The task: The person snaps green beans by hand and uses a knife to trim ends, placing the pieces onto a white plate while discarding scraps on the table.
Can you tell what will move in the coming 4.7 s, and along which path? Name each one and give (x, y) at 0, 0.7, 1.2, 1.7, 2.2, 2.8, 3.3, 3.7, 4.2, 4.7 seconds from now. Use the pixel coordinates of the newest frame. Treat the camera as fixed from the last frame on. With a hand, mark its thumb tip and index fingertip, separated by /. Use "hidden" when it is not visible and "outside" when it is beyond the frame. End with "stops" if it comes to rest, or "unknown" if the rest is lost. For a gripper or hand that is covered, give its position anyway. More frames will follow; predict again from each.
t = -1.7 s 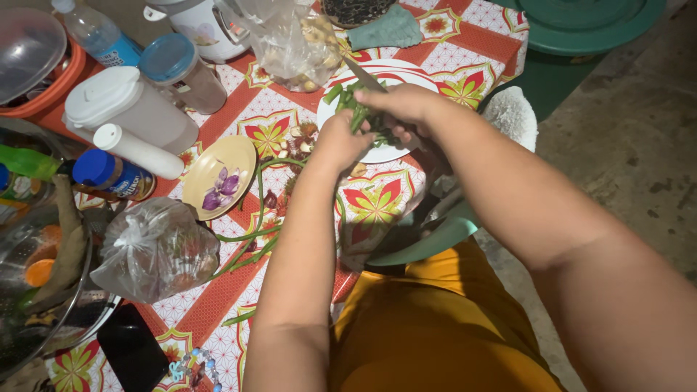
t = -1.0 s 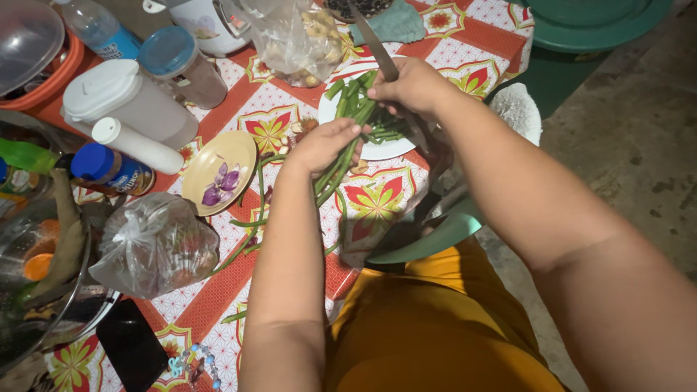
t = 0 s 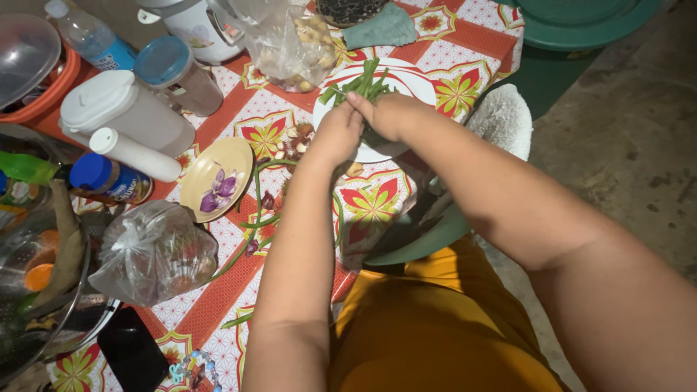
kitchen knife: hidden hidden (366, 92) (364, 94) (384, 70) hidden hidden hidden (375, 103) (363, 96)
bunch of long green beans: (351, 114) (322, 170) (341, 147) (345, 149) (343, 149) (345, 141) (324, 154) (319, 167) (352, 118) (345, 125)
left hand: (360, 111)/(364, 113) (360, 122)/(359, 123) (350, 116)/(323, 74) (361, 127)/(335, 82) (361, 133)/(361, 137) (361, 115)/(364, 121) (361, 109)/(362, 120) (359, 119)/(356, 124) (360, 123)/(351, 122) (369, 132)/(337, 107)
right hand: (349, 93)/(376, 115) (359, 106)/(374, 122) (345, 108)/(360, 120) (347, 116)/(351, 118) (362, 90)/(365, 92) (345, 101)/(368, 115) (355, 99)/(379, 123) (364, 106)/(379, 128) (368, 65)/(372, 130) (345, 114)/(348, 116)

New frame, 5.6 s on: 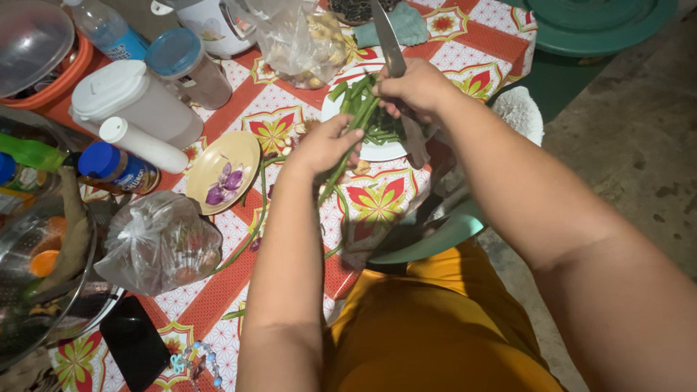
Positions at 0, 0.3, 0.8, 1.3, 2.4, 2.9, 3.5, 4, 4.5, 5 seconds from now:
kitchen knife: (396, 68) (397, 67) hidden hidden hidden (365, 100) (376, 92) (377, 87) (384, 80) hidden
bunch of long green beans: (353, 139) (357, 126) (352, 122) (356, 115) (323, 159) (353, 126) (343, 153) (347, 147) (350, 146) (357, 137)
left hand: (362, 136)/(362, 132) (361, 126)/(363, 132) (359, 107)/(364, 116) (368, 120)/(359, 113) (359, 128)/(356, 123) (359, 134)/(345, 103) (344, 137)/(351, 139) (349, 131)/(348, 129) (346, 125)/(345, 126) (351, 107)/(346, 103)
right hand: (375, 90)/(379, 86) (376, 88)/(381, 84) (352, 90)/(371, 116) (355, 93)/(378, 120) (358, 99)/(379, 124) (353, 96)/(358, 123) (363, 115)/(363, 113) (364, 110)/(361, 104) (370, 105)/(368, 95) (352, 88)/(374, 94)

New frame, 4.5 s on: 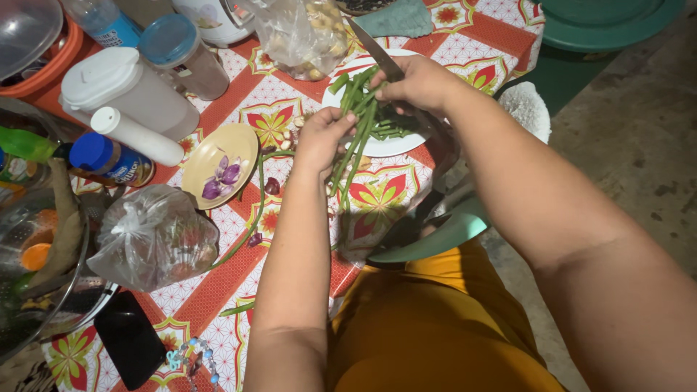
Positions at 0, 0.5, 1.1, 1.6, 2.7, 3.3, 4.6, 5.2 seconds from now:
kitchen knife: (392, 72) hidden hidden (404, 86) hidden hidden hidden (418, 76)
bunch of long green beans: (355, 139) (362, 130) (368, 131) (364, 140) (365, 139) (365, 144) (365, 141) (374, 134)
left hand: (351, 117)/(350, 118) (357, 99)/(351, 95) (368, 97)/(362, 95) (367, 110)/(358, 108) (365, 102)/(369, 105) (360, 105)/(356, 100) (354, 118)/(354, 116) (391, 146)/(375, 139)
right hand: (376, 97)/(374, 88) (359, 80)/(380, 87) (372, 84)/(386, 104) (402, 47)/(405, 103) (363, 80)/(375, 100) (378, 74)/(402, 117) (370, 94)/(394, 131) (414, 30)/(398, 96)

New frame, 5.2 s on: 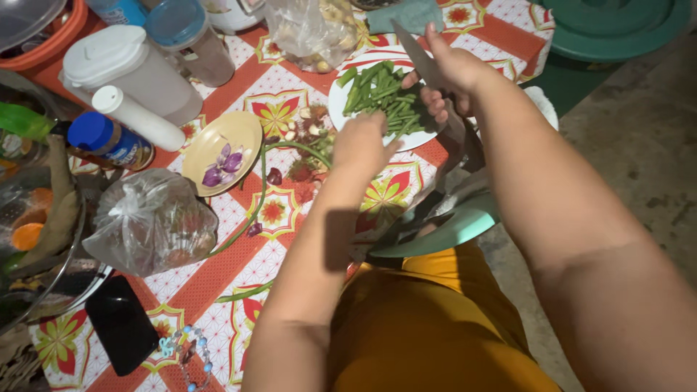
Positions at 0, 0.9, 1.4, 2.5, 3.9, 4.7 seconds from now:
kitchen knife: (429, 72) (417, 63) (416, 66) hidden (400, 70) (429, 56)
bunch of long green beans: (381, 128) (384, 111) (382, 111) (375, 119) (371, 122) (384, 106)
left hand: (398, 141)/(382, 134) (382, 130)/(373, 124) (382, 129)/(372, 114) (376, 114)/(373, 107) (380, 104)/(365, 91) (378, 104)/(385, 106)
right hand: (428, 24)/(407, 91) (404, 80)/(406, 86) (397, 87)/(399, 85) (374, 89)/(398, 103) (383, 69)/(391, 93) (405, 67)/(411, 75)

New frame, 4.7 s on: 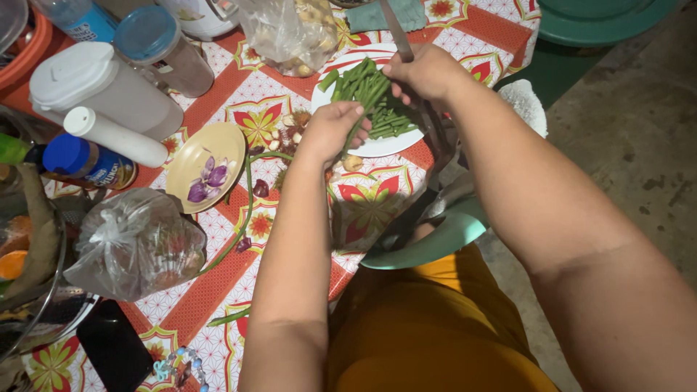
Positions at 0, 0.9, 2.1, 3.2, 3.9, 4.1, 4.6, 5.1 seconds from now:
kitchen knife: (406, 57) hidden (374, 79) (387, 60) hidden hidden hidden (373, 97)
bunch of long green beans: (366, 109) (370, 92) (357, 119) (346, 101) (356, 101) (361, 103) (366, 108) (303, 148)
left hand: (359, 107)/(367, 109) (368, 93)/(367, 89) (360, 105)/(365, 87) (335, 103)/(331, 98) (346, 93)/(348, 102) (355, 94)/(356, 102) (358, 102)/(354, 109) (297, 136)/(297, 137)
right hand: (383, 69)/(390, 77) (365, 71)/(387, 103) (355, 88)/(365, 103) (367, 61)/(375, 77) (350, 78)/(363, 102) (349, 80)/(365, 104) (356, 89)/(382, 126) (364, 77)/(385, 120)

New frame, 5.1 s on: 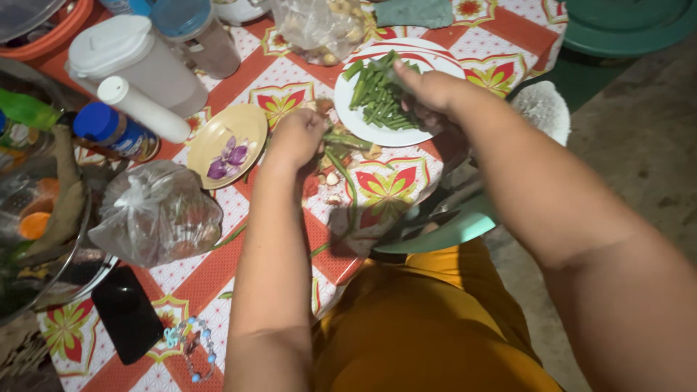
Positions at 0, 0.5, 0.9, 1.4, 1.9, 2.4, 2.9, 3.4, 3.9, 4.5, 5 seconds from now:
kitchen knife: (403, 87) (404, 86) (400, 84) hidden hidden hidden hidden hidden (375, 86) (401, 90) (382, 97)
bunch of long green beans: (327, 133) (291, 134) (306, 125) (393, 75) (391, 87) (368, 103) (381, 97) (380, 97) (377, 96) (326, 116) hidden
left hand: (322, 121)/(322, 122) (294, 134)/(283, 123) (308, 115)/(297, 118) (384, 82)/(385, 80) (384, 103)/(381, 93) (370, 107)/(368, 100) (382, 102)/(379, 97) (380, 100)/(379, 96) (381, 99)/(379, 96) (320, 113)/(323, 108) (314, 134)/(295, 144)
right hand: (396, 66)/(412, 111) (396, 59)/(398, 108) (395, 62)/(404, 111) (396, 52)/(404, 88) (395, 62)/(406, 81) (403, 66)/(415, 107) (378, 83)/(398, 111) (378, 80)/(391, 111) (381, 76)/(398, 107) (394, 56)/(395, 110) (375, 76)/(391, 128)

